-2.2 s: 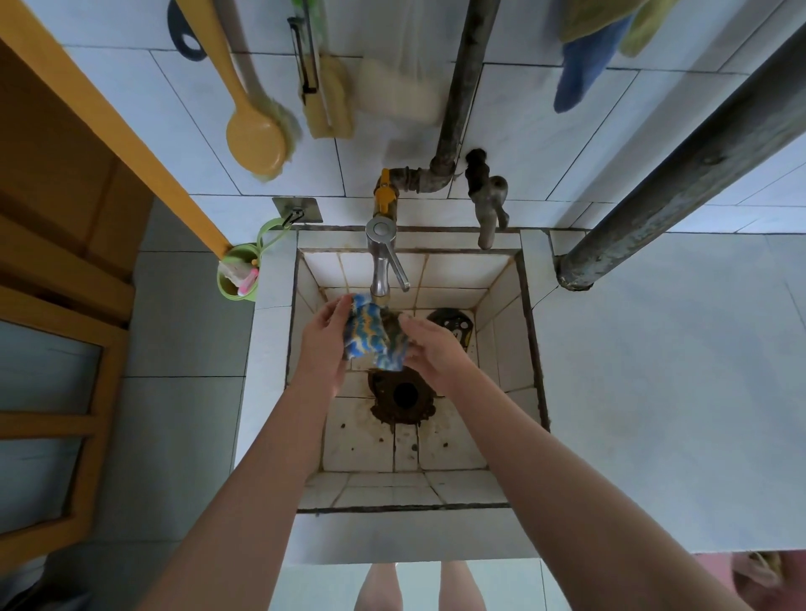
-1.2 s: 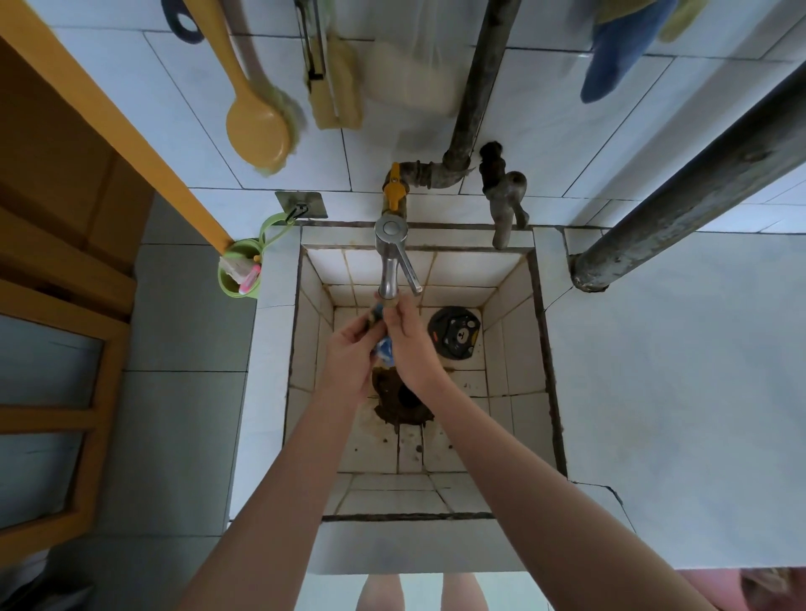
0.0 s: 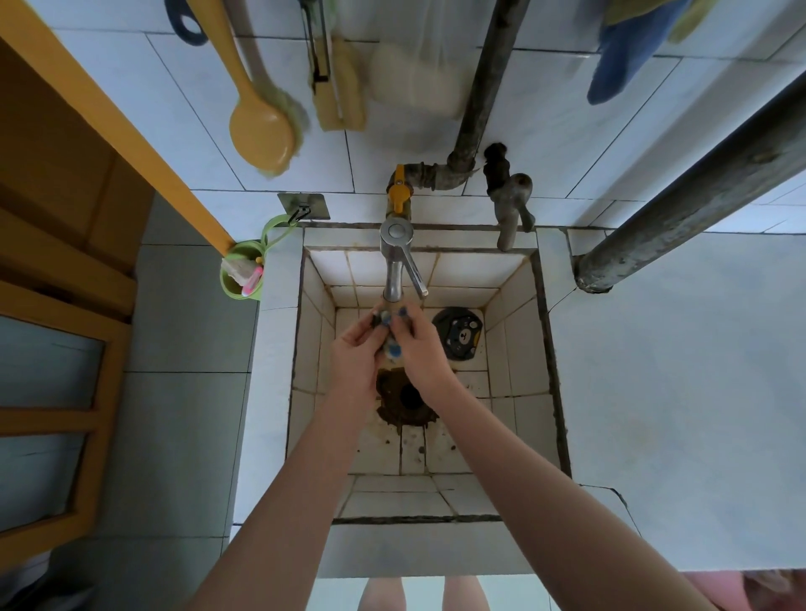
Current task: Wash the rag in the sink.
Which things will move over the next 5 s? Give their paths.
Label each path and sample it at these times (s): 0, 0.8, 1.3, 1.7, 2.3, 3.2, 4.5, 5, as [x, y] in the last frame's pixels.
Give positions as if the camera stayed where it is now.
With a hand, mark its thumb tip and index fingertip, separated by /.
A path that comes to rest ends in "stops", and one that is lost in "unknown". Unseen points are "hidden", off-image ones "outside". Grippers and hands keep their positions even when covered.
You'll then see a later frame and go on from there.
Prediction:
blue and white zigzag rag: [392, 336] [383, 332] [380, 324] [384, 324] [382, 327] [383, 337] [391, 336] [383, 332]
left hand: [384, 328]/[384, 309] [373, 311]/[378, 312] [373, 325]/[369, 307] [374, 325]/[369, 313] [372, 327]/[367, 314] [376, 317]/[379, 310] [375, 326]/[379, 321] [378, 331]/[373, 317]
right hand: [394, 318]/[381, 315] [391, 318]/[379, 318] [389, 331]/[391, 317] [394, 316]/[398, 308] [387, 325]/[381, 313] [390, 328]/[386, 321] [402, 324]/[398, 317] [389, 331]/[386, 319]

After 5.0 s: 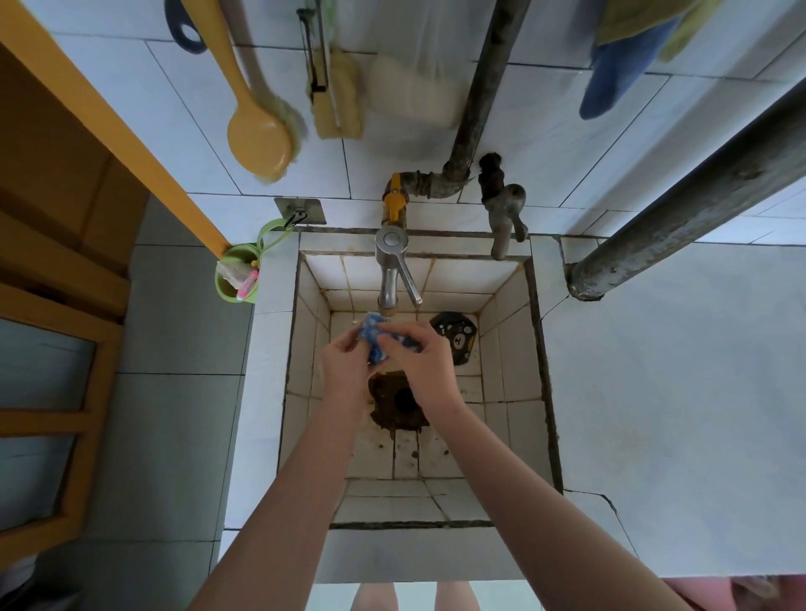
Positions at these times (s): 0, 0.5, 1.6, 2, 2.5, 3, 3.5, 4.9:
blue and white zigzag rag: [378, 338] [393, 335] [382, 328] [374, 332] [389, 332] [374, 324] [372, 321] [390, 336]
left hand: [373, 337]/[368, 322] [384, 333]/[386, 320] [388, 328]/[386, 314] [379, 329]/[373, 313] [384, 339]/[381, 317] [380, 333]/[374, 311] [377, 329]/[374, 309] [377, 331]/[377, 318]
right hand: [383, 337]/[381, 325] [410, 309]/[403, 312] [390, 309]/[381, 309] [378, 321]/[373, 299] [406, 296]/[392, 309] [381, 309]/[371, 302] [373, 322]/[372, 295] [397, 326]/[390, 318]

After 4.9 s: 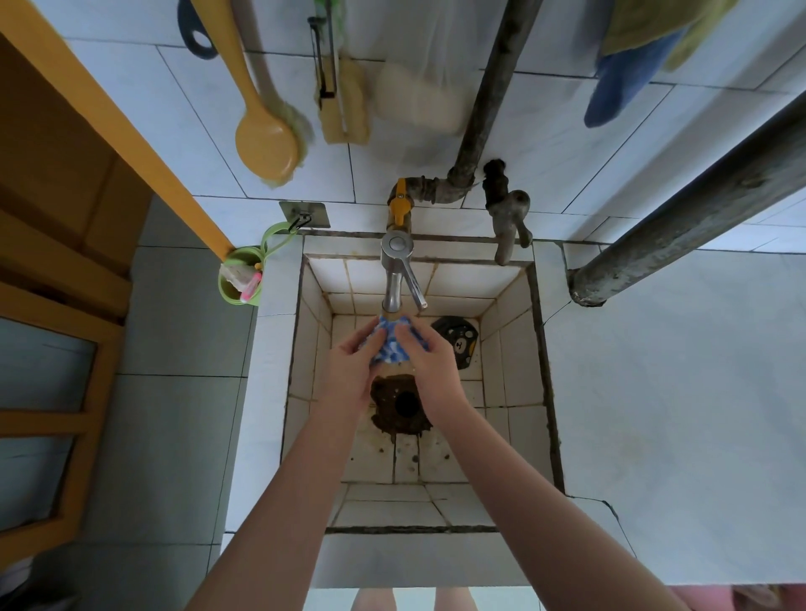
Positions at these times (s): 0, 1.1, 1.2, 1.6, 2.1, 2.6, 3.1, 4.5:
blue and white zigzag rag: [393, 340] [392, 334] [398, 330] [377, 328] [374, 331] [392, 337] stops
right hand: [400, 330]/[393, 321] [401, 303]/[386, 307] [412, 300]/[398, 307] [381, 314]/[379, 304] [380, 318]/[366, 312] [406, 302]/[396, 318] [390, 328]/[398, 323] [392, 333]/[390, 324]

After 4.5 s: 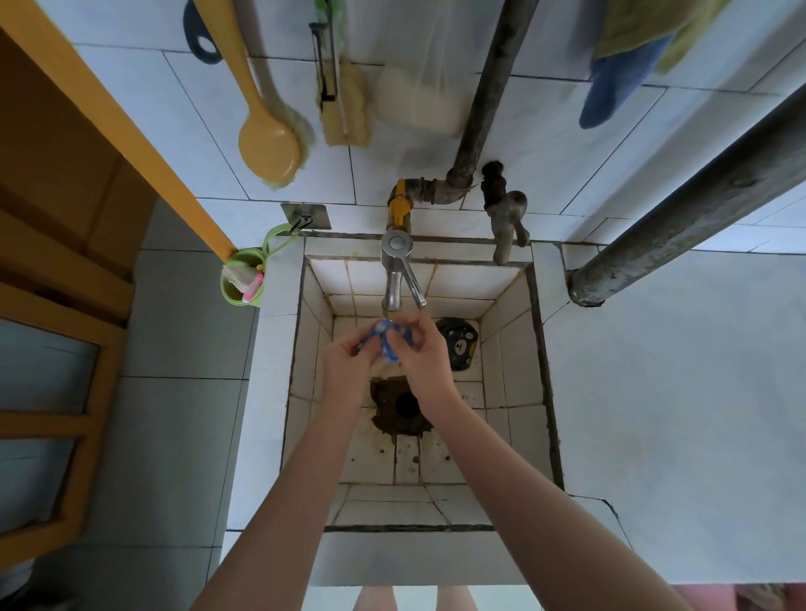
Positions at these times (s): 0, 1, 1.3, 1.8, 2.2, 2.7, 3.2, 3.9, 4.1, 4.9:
left hand: [379, 337]/[377, 320] [383, 335]/[376, 316] [393, 349]/[386, 331] [388, 341]/[387, 324] [381, 338]/[382, 316] [382, 328]/[369, 319] [379, 334]/[377, 324] [387, 340]/[379, 329] [381, 339]/[379, 321] [382, 323]/[387, 313]
right hand: [393, 333]/[390, 324] [382, 330]/[373, 315] [409, 313]/[400, 317] [397, 314]/[388, 319] [381, 330]/[381, 312] [387, 338]/[374, 330] [382, 327]/[389, 318] [399, 323]/[394, 322] [405, 326]/[398, 313] [396, 321]/[383, 322]

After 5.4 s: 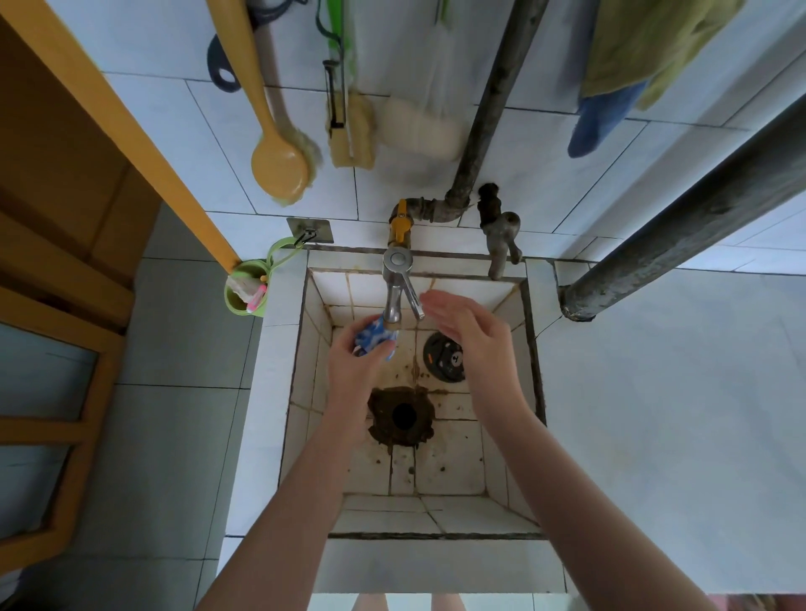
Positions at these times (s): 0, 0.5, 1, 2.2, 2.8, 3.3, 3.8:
blue and white zigzag rag: [373, 338] [368, 340] [366, 346] [440, 393] [448, 385] [454, 378] hidden
left hand: [396, 337]/[377, 316] [386, 343]/[370, 318] [383, 350]/[369, 324] [383, 386]/[397, 386] [380, 391]/[395, 385] [386, 391]/[394, 382] [382, 405]/[397, 395]
right hand: [446, 302]/[424, 294] [436, 295]/[408, 299] [431, 321]/[408, 316] [410, 383]/[409, 377] [427, 352]/[435, 393] [421, 371]/[426, 390] [443, 366]/[439, 405]

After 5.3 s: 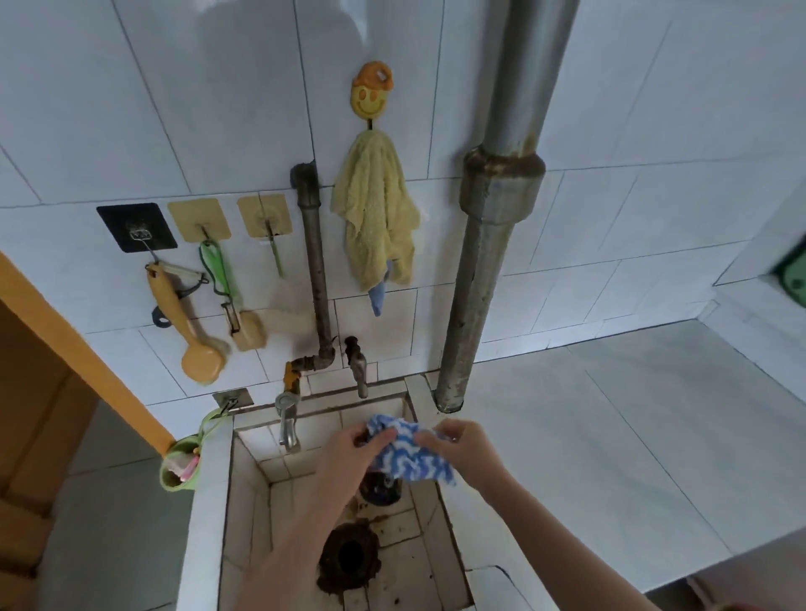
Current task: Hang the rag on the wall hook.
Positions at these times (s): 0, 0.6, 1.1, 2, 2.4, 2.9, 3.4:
blue and white zigzag rag: [409, 450] [622, 367] [670, 250] outside outside outside outside
left hand: [399, 431]/[391, 434] [593, 356]/[602, 352] [628, 239]/[661, 222] outside outside outside outside
right hand: [414, 436]/[426, 445] [625, 347]/[639, 353] [684, 230]/[676, 238] outside outside outside outside

